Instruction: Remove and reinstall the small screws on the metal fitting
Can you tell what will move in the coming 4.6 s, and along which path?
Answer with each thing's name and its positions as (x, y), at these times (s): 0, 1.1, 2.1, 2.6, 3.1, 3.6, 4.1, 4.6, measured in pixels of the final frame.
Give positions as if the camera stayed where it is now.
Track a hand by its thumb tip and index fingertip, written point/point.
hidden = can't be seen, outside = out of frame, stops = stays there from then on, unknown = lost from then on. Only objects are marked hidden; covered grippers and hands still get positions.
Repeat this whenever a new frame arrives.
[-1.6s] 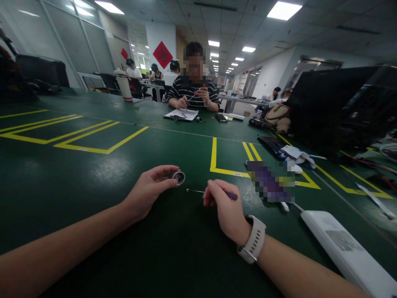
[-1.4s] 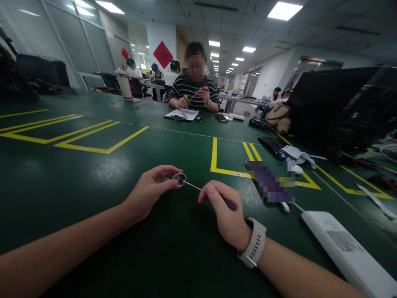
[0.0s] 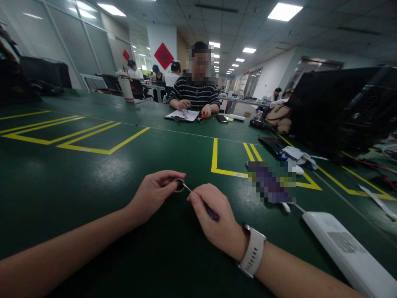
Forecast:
round metal fitting: (178, 185) (168, 183) (171, 189) (167, 185) (170, 189) stops
purple-handled screwdriver: (202, 203) (200, 200) (196, 203) (197, 199) (194, 197) stops
left hand: (182, 183)/(186, 177) (181, 186)/(175, 188) (182, 190)/(175, 193) (181, 185)/(172, 189) (180, 186)/(173, 192) stops
right hand: (193, 197)/(187, 207) (191, 205)/(187, 203) (188, 209)/(177, 203) (190, 201)/(179, 201) (195, 195)/(185, 200) (197, 193)/(188, 199) stops

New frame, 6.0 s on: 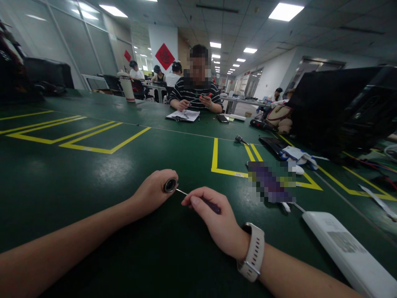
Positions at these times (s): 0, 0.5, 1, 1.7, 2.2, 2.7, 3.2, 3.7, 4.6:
purple-handled screwdriver: (199, 200) (196, 202) (197, 195) stops
right hand: (193, 197)/(184, 202) (187, 204)/(179, 202) (193, 192)/(184, 197) (196, 190)/(187, 195) (196, 190)/(188, 194) (194, 192)/(185, 197) (194, 191)/(187, 195) (198, 188)/(191, 193) (199, 191)/(192, 197)

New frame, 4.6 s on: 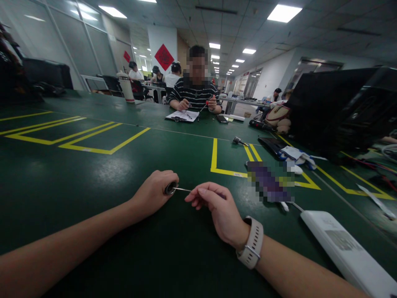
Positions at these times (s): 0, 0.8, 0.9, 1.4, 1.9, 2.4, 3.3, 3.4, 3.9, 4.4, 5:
purple-handled screwdriver: (197, 192) (200, 198) (200, 198) (200, 197) (197, 200) (196, 203) (197, 191) (197, 194) (197, 191) (196, 194) (197, 195)
right hand: (198, 190)/(191, 197) (193, 198)/(184, 203) (193, 198)/(185, 203) (194, 196)/(187, 202) (189, 201)/(179, 204) (186, 203)/(176, 205) (199, 188)/(192, 194) (196, 190)/(189, 197) (199, 189)/(192, 194) (195, 191)/(187, 198) (194, 192)/(186, 199)

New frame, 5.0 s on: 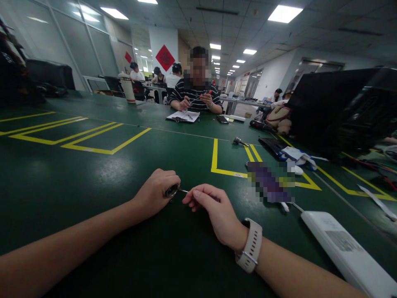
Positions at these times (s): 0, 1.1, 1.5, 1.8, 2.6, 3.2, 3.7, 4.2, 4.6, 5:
round metal fitting: (171, 190) (171, 188) (171, 187) (170, 184) (167, 180) (170, 175) (171, 172) (174, 175) (177, 178) (176, 180)
purple-handled screwdriver: (197, 195) (197, 191) (198, 190) (198, 192) (201, 191) (206, 196) (213, 195) (206, 196) (200, 196) (194, 200)
small screw: hidden hidden hidden hidden hidden hidden (190, 206) (182, 189) (178, 179) hidden
left hand: (175, 188)/(174, 193) (175, 185)/(174, 191) (172, 186)/(174, 190) (169, 184)/(172, 188) (178, 182)/(171, 184) (181, 180)/(177, 173) (177, 179)/(178, 166) (177, 179)/(180, 167) (181, 182)/(183, 170) (182, 181)/(183, 173)
right hand: (195, 192)/(187, 198) (196, 187)/(189, 192) (199, 187)/(193, 192) (199, 189)/(194, 195) (193, 192)/(191, 189) (199, 184)/(196, 201) (201, 185)/(203, 205) (197, 189)/(195, 203) (193, 195)/(185, 197) (187, 202)/(178, 196)

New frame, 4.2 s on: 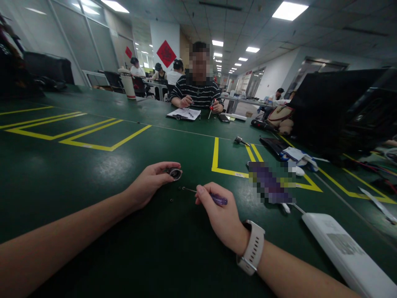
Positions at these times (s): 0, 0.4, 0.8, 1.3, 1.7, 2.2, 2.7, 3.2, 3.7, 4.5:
purple-handled screwdriver: (208, 196) (201, 196) (195, 200) (192, 204) (206, 195) (204, 195) (206, 199) (195, 201) (202, 202) (213, 196)
small screw: (183, 188) (179, 178) hidden hidden hidden hidden hidden hidden hidden hidden
small screw: (179, 188) (179, 188) (179, 188) (179, 188) (179, 188) (179, 188) hidden hidden hidden (186, 193)
right hand: (199, 188)/(196, 203) (195, 195)/(186, 197) (188, 201)/(178, 196) (186, 205)/(174, 197) (198, 191)/(190, 197) (198, 191)/(192, 201) (198, 195)/(191, 204) (189, 202)/(180, 202) (193, 199)/(189, 209) (205, 185)/(200, 199)

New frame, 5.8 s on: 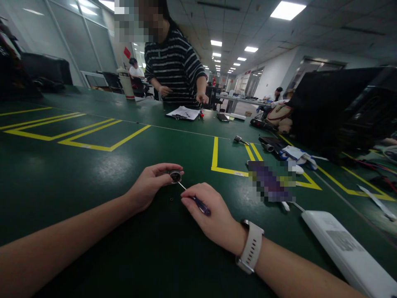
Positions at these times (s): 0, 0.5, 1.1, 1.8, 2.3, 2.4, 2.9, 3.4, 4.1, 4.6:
purple-handled screwdriver: (194, 199) (191, 203) (189, 206) (190, 204) (190, 204) (190, 205) (189, 205) (206, 198) (206, 200) (204, 197)
small screw: (171, 199) (171, 199) (171, 199) (171, 199) (171, 199) (171, 199) (171, 199) (171, 199) (179, 201) (176, 183)
right hand: (185, 201)/(179, 202) (182, 206)/(173, 204) (183, 209)/(173, 205) (183, 207)/(174, 203) (183, 207)/(173, 205) (183, 207)/(173, 205) (183, 207)/(174, 205) (196, 188)/(193, 207) (193, 192)/(194, 213) (195, 192)/(190, 206)

